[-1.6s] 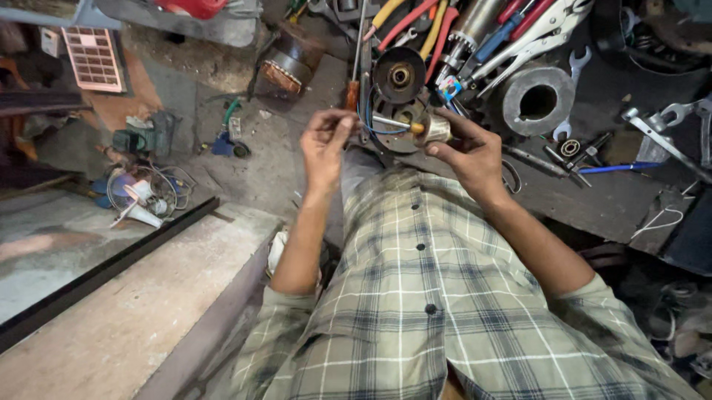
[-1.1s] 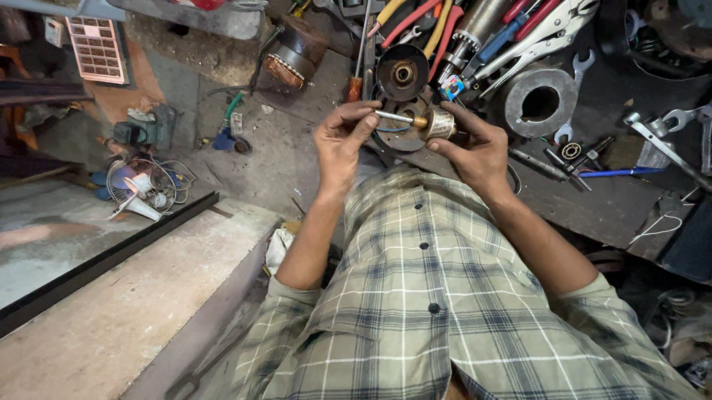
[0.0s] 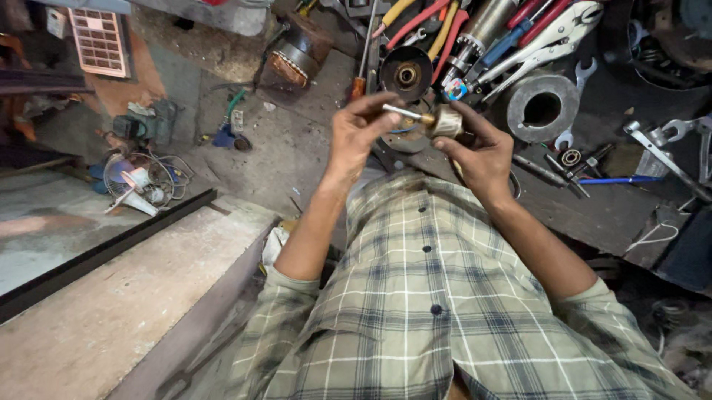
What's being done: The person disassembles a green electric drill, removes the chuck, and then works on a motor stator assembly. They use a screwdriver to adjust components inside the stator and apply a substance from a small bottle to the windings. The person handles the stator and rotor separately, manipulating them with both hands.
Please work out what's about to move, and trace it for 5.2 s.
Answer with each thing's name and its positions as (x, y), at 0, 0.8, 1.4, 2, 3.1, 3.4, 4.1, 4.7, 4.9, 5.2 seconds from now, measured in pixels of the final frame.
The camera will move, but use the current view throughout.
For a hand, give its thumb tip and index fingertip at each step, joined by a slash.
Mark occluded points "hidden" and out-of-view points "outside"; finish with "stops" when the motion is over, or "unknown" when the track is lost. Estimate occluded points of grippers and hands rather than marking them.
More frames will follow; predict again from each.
metal rotor with shaft and yellow sleeve: (443, 121) (428, 131) (446, 151) (441, 149) hidden hidden (440, 148) (440, 154) (451, 146) (504, 114)
copper-wound stator with dark end cap: (296, 56) (296, 56) (296, 56) (287, 55) (328, 152) (336, 143) (354, 135) (353, 127) stops
left hand: (395, 119)/(394, 98) (407, 137)/(408, 123) (318, 83)/(273, 16) (296, 75)/(264, 23) (319, 217)/(328, 134) (330, 209)/(310, 96) (349, 200)/(313, 101) (341, 186)/(310, 95) (345, 182)/(320, 93) (353, 187)/(317, 81)
right hand: (434, 144)/(450, 104) (426, 150)/(436, 110) (442, 166)/(453, 136) (437, 143)/(450, 111) (336, 112)/(340, 58) (361, 97)/(357, 59) (419, 114)/(423, 80) (441, 176)/(446, 139) (447, 170)/(456, 134) (497, 147)/(522, 103)

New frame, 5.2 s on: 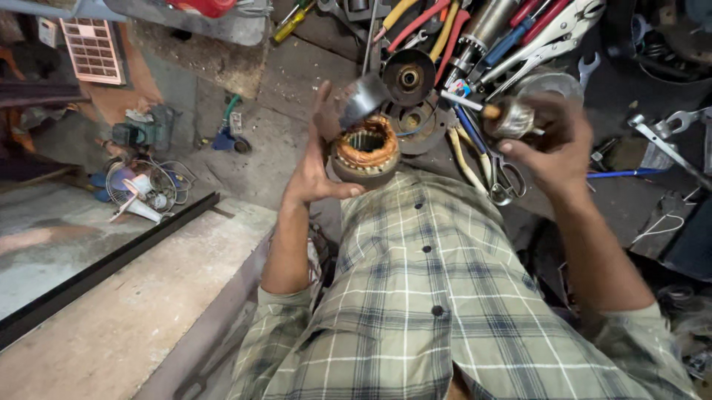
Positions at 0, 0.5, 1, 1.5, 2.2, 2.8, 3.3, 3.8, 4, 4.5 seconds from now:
metal rotor with shaft and yellow sleeve: (511, 118) (438, 120) (409, 122) (408, 122) (488, 112) (463, 133) (454, 141) (438, 157) (438, 157) hidden
copper-wound stator with dark end cap: (364, 139) (376, 143) (380, 141) (389, 142) (360, 141) (349, 156) (350, 150) (292, 117) (283, 106) (315, 153)
left hand: (362, 194)/(320, 90) (365, 196)/(337, 91) (368, 193)/(341, 88) (382, 192)/(347, 84) (348, 184)/(327, 106) (310, 193)/(342, 149) (303, 194)/(333, 137) (267, 188)/(285, 104) (253, 170)/(278, 94) (249, 167)/(309, 114)
right hand: (504, 150)/(527, 104) (453, 141)/(458, 92) (422, 134)/(427, 105) (424, 123)/(430, 111) (502, 127)/(508, 119) (462, 133)/(480, 127) (410, 144)/(416, 123) (307, 46)/(296, 12) (285, 27)/outside (365, 124)/(358, 68)

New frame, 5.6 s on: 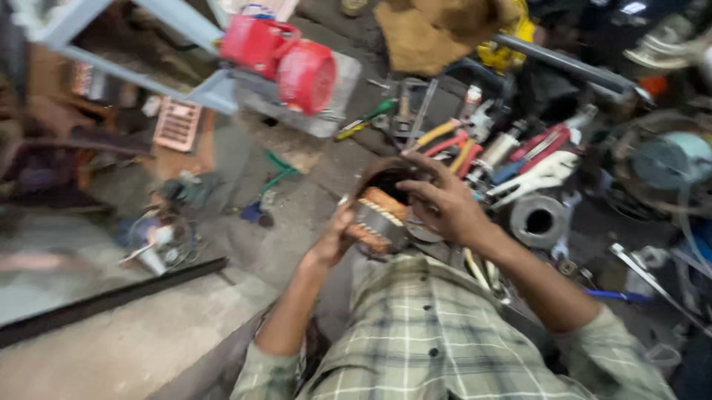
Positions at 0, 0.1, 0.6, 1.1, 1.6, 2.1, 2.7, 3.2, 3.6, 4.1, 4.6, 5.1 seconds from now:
metal rotor with shaft and yellow sleeve: hidden hidden (468, 227) (485, 216) (433, 198) (426, 205) (418, 211) (421, 210) (418, 222) stops
copper-wound stator with dark end cap: (382, 211) (373, 216) (371, 205) (391, 224) (398, 233) (397, 225) (406, 227) (408, 227) (410, 241) (416, 248) stops
left hand: (347, 215)/(365, 188) (341, 216)/(363, 197) (347, 226)/(358, 190) (373, 255)/(362, 185) (384, 267)/(363, 186) (385, 257)/(362, 179) (398, 258)/(368, 177) (404, 256)/(370, 180) (393, 225)/(387, 206) (397, 229)/(394, 215) (404, 230)/(397, 214) (400, 226)/(397, 211)
right hand: (413, 200)/(406, 181) (427, 203)/(425, 182) (469, 219)/(484, 208) (478, 219)/(495, 205) (436, 217)/(455, 196) (429, 222)/(444, 207) (426, 216)/(435, 207) (428, 212)/(440, 205) (424, 227)/(431, 214) (422, 234)/(432, 216) (424, 235)/(430, 217) (425, 229)/(425, 220)

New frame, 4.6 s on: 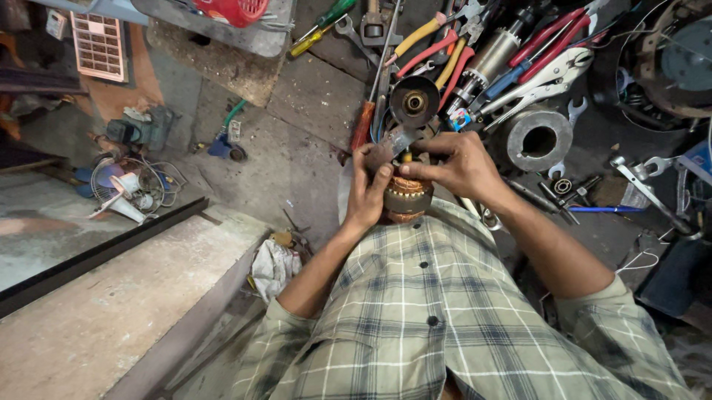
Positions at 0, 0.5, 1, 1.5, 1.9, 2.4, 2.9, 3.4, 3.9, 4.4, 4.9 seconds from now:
metal rotor with shaft and yellow sleeve: (406, 164) (402, 161) (385, 147) (371, 135) (348, 135) (328, 148) (319, 154) (319, 159) (325, 154) (294, 169) (207, 189)
copper-wound stator with dark end cap: (404, 187) (402, 181) (408, 178) (377, 152) (357, 148) (340, 158) (332, 166) (328, 166) (337, 163) (307, 178) (216, 193)
left hand: (385, 168)/(376, 146) (379, 163)/(376, 142) (389, 166)/(381, 141) (346, 145)/(343, 123) (328, 144)/(350, 131) (311, 154)/(337, 140) (299, 165)/(321, 145) (301, 164)/(322, 144) (309, 159)/(327, 145) (281, 176)/(298, 159) (197, 198)/(199, 181)
right hand: (407, 172)/(414, 149) (409, 165)/(408, 154) (405, 154)/(411, 157) (415, 164)/(408, 161) (388, 177)/(384, 177) (375, 181)/(371, 188) (362, 190)/(360, 200) (362, 196)/(360, 195) (364, 194)/(361, 193) (339, 203)/(336, 203) (244, 204)/(243, 200)

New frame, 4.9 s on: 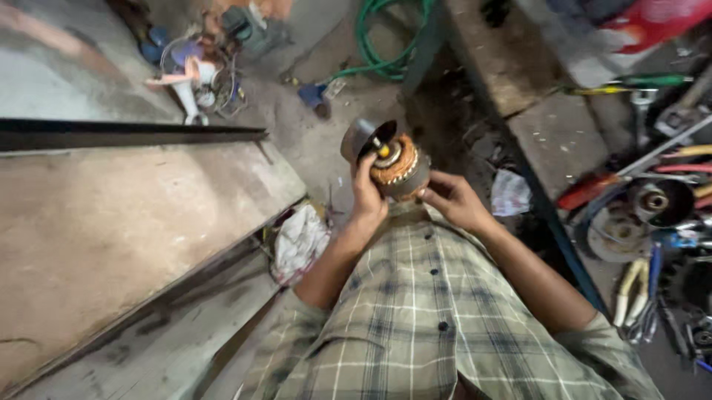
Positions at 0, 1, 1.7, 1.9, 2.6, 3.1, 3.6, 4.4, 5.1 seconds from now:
copper-wound stator with dark end cap: (392, 161) outside outside outside outside outside outside outside outside
left hand: (371, 155)/(373, 138) outside outside outside outside outside outside outside outside
right hand: (420, 190)/(413, 183) outside outside outside outside outside outside unknown

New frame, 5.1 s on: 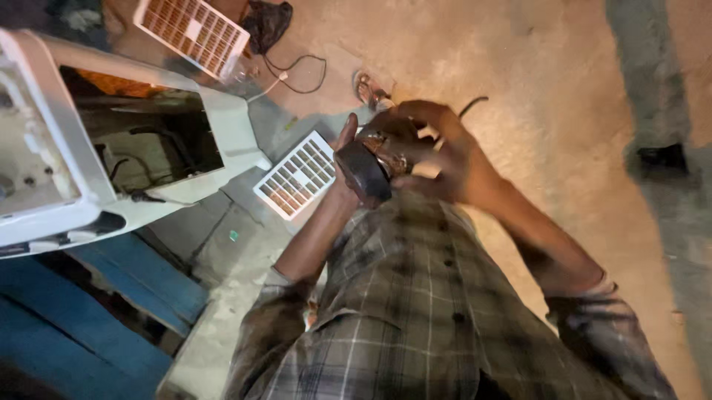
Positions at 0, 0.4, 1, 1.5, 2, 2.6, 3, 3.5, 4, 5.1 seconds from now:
metal rotor with shaft and yellow sleeve: hidden hidden hidden hidden outside (281, 17) (278, 45) (284, 52) hidden hidden
copper-wound stator with dark end cap: (378, 156) (353, 41) outside outside outside (278, 5) (275, 40) (284, 52) (339, 83) (340, 104)
small yellow and red hand tool: hidden hidden hidden hidden hidden hidden hidden hidden outside (282, 73)
left hand: (351, 118)/(399, 115) outside outside outside outside/(269, 1) outside/(244, 16) (309, 111)/(249, 47) (320, 110)/(270, 56) (355, 119)/(325, 87) (350, 119)/(330, 101)
right hand: (399, 185)/(389, 142) outside outside outside outside outside outside outside/(329, 3) outside (280, 78)/(278, 78)

